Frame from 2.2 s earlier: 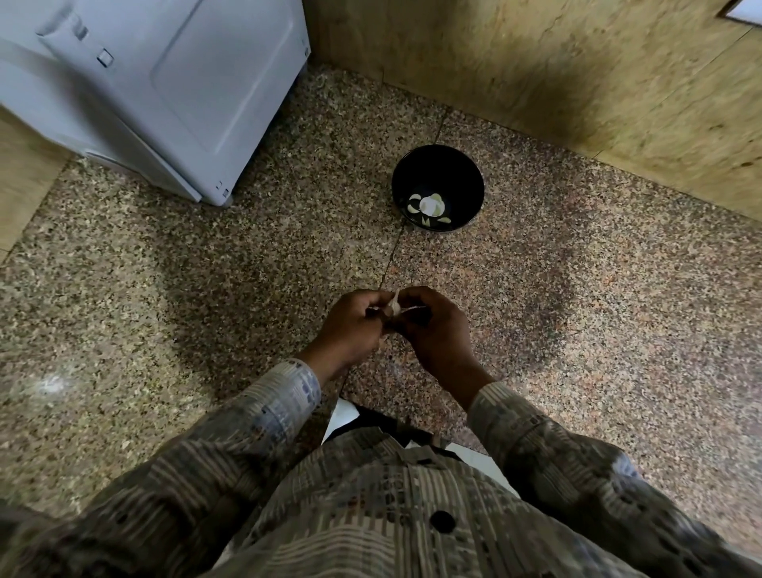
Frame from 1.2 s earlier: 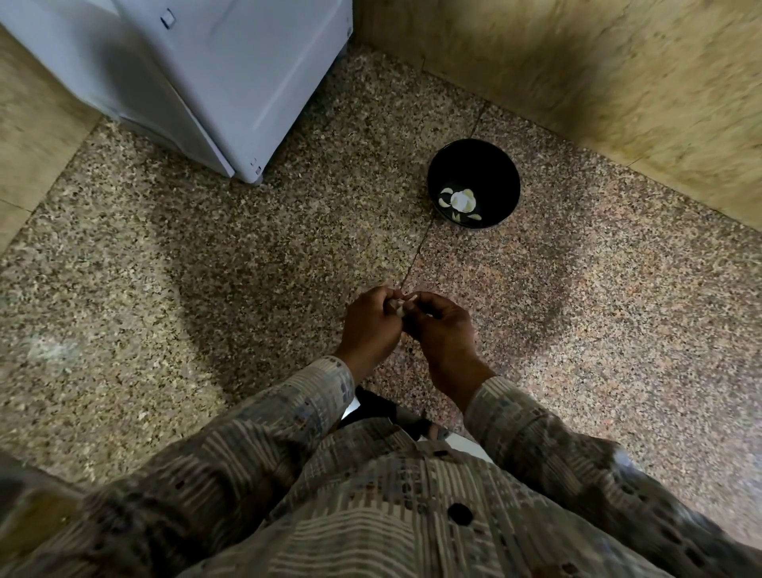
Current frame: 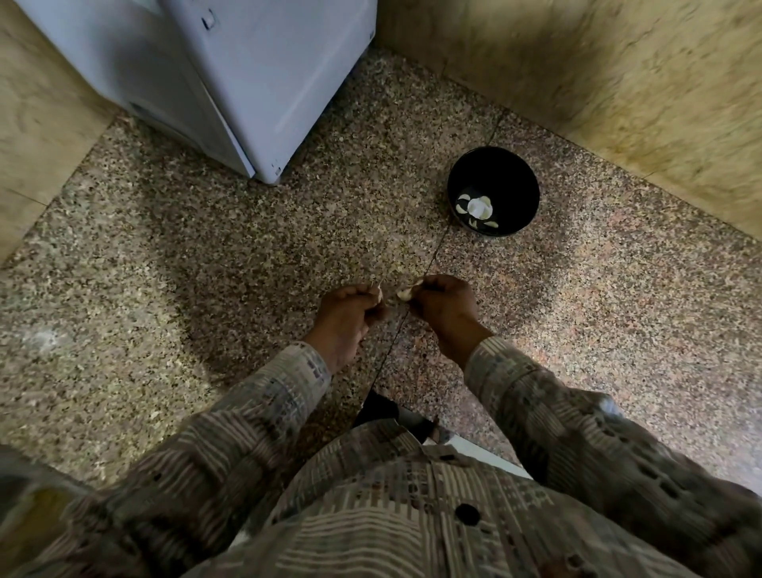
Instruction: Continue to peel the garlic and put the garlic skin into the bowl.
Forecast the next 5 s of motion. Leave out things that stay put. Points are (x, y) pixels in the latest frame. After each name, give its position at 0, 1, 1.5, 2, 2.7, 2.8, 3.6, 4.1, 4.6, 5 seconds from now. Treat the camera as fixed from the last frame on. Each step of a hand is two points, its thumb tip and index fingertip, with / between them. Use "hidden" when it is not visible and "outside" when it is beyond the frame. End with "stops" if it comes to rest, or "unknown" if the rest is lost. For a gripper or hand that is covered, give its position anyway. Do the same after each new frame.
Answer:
small garlic clove: hidden (426, 309) (423, 318) (448, 308) hidden hidden (464, 324) (463, 324) (477, 314) (524, 332)
left hand: (377, 297)/(381, 295) (410, 313)/(406, 293) (416, 326)/(406, 339) (434, 315)/(430, 316) (476, 328)/(476, 325) (469, 325)/(475, 323) (456, 326)/(459, 326) (458, 328)/(455, 328) (473, 321)/(474, 318) (522, 337)/(534, 342)
right hand: (406, 296)/(412, 291) (438, 314)/(435, 307) (438, 321)/(433, 314) (456, 325)/(453, 317) (467, 322)/(470, 329) (471, 319)/(476, 331) (468, 324)/(481, 326) (469, 319)/(482, 326) (489, 324)/(488, 319) (554, 353)/(551, 342)

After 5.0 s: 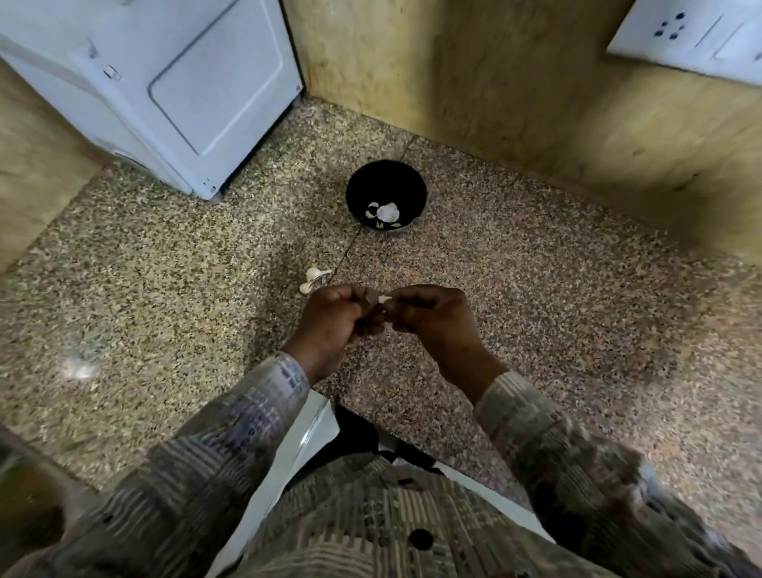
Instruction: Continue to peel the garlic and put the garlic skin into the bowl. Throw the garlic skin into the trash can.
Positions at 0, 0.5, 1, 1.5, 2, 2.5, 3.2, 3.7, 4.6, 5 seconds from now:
small garlic clove: (383, 299) (415, 302) (408, 308) (395, 323) (378, 300) (371, 277) (358, 276) stops
papery garlic skin: hidden hidden hidden hidden (392, 303) (361, 312) (321, 323) (235, 479) outside hidden
left hand: (373, 299)/(380, 302) (404, 314)/(409, 323) (417, 340)/(406, 315) (395, 337)/(410, 339) (367, 305)/(376, 304) (365, 277)/(370, 285) (283, 332)/(296, 331) (161, 552)/(177, 537) outside outside
right hand: (391, 308)/(391, 300) (431, 304)/(429, 294) (428, 330)/(420, 314) (423, 339)/(413, 330) (406, 312)/(398, 302) (390, 317)/(390, 313) (333, 328)/(327, 321) (252, 497)/(218, 494) outside outside

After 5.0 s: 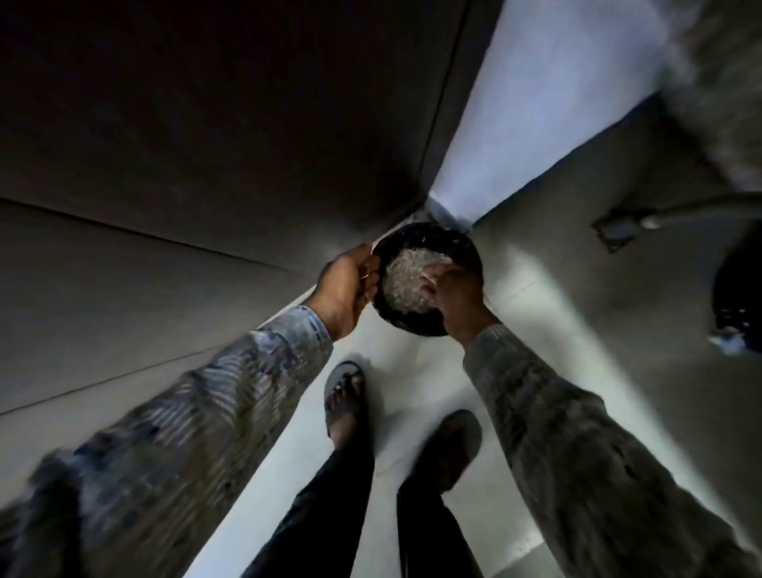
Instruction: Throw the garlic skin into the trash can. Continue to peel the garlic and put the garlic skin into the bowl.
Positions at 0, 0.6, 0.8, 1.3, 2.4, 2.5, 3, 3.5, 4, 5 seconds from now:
left hand: (371, 249)/(383, 256) (379, 291)/(378, 261) (382, 307)/(379, 255) unknown
right hand: (440, 284)/(435, 277) (410, 300)/(422, 267) (429, 318)/(441, 253) outside unknown

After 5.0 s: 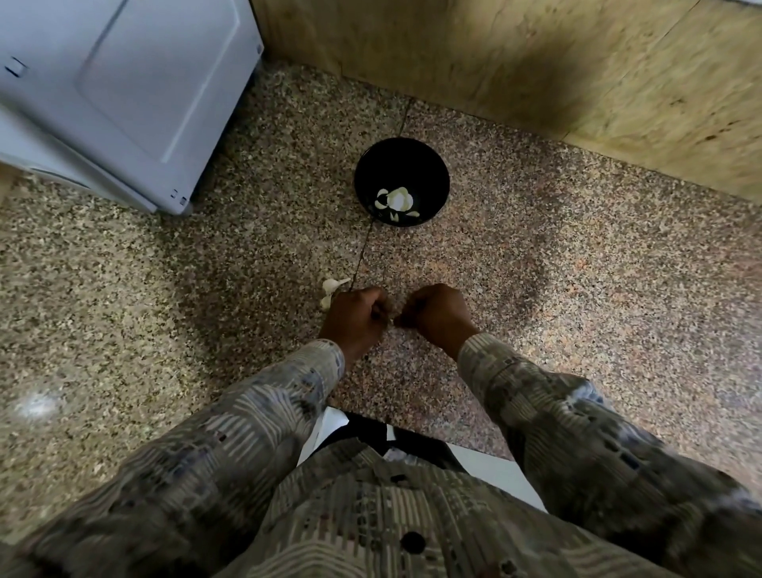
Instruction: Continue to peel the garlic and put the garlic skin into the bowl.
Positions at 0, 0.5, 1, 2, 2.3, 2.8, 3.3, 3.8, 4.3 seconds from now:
small garlic clove: (393, 322) (394, 321) (408, 316) (575, 352) (628, 378) (684, 431) (564, 364) (450, 305) (403, 288)
left hand: (381, 317)/(388, 314) (381, 319)/(389, 315) (403, 312)/(406, 309) (532, 331)/(547, 327) (572, 354)/(598, 350) (637, 419)/(623, 383) (518, 350)/(532, 343) (409, 303)/(420, 305) (382, 335)/(387, 332)
right hand: (395, 323)/(408, 319) (392, 320)/(410, 320) (415, 320)/(412, 327) (547, 340)/(544, 344) (614, 347)/(622, 367) (648, 384)/(658, 390) (561, 350)/(543, 340) (456, 297)/(457, 302) (406, 294)/(407, 302)

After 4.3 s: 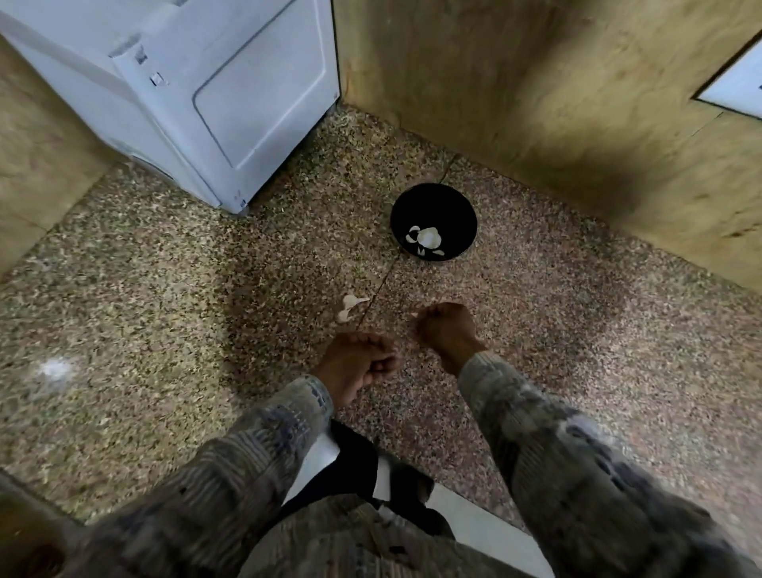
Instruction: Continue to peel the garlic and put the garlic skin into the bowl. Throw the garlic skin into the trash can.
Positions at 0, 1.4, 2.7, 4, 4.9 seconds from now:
left hand: (388, 354)/(393, 352) outside outside outside outside
right hand: (418, 321)/(417, 329) outside outside outside outside

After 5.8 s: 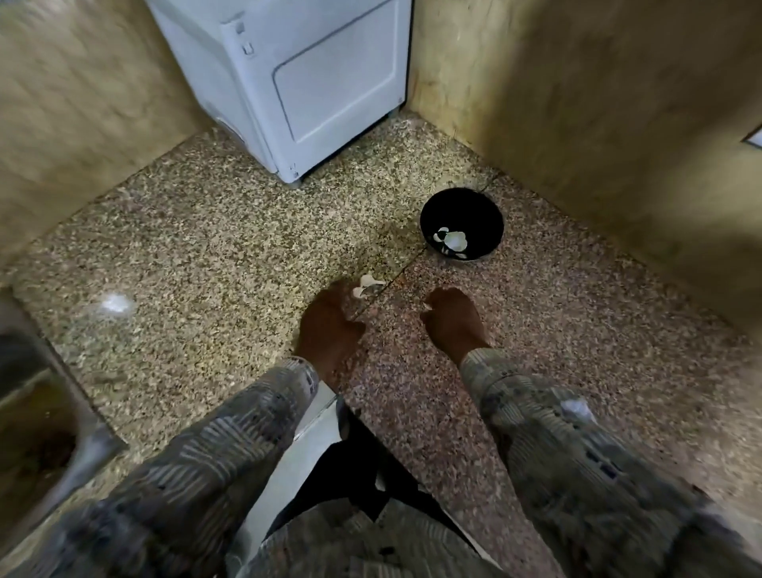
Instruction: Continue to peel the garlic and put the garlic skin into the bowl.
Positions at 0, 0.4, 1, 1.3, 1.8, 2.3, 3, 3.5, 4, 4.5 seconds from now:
small cluster of garlic cloves: (358, 292) (358, 290) (395, 319) (389, 310) (379, 301) (371, 293) stops
small garlic clove: (426, 306) (444, 260) (459, 255) (459, 255) (459, 255) (459, 255) (459, 255) (459, 255) (459, 255) hidden
small garlic clove: hidden hidden hidden hidden (360, 310) (379, 320) (403, 333) (405, 332) (424, 323) (456, 325)
left hand: (366, 324)/(349, 288) (359, 295)/(355, 290) (395, 319)/(394, 313) (388, 312)/(390, 307) (359, 309)/(361, 310) (404, 330)/(405, 330) (393, 329)/(400, 332) (396, 327)/(400, 332) (416, 322)/(421, 322) (446, 329)/(452, 329)
right hand: (426, 315)/(428, 307) (449, 255)/(449, 255) (396, 319)/(397, 315) (390, 309)/(393, 304) (387, 302)/(380, 301) (410, 331)/(406, 339) (409, 334)/(414, 332) (412, 335)/(412, 336) (432, 329)/(428, 328) (470, 333)/(464, 324)

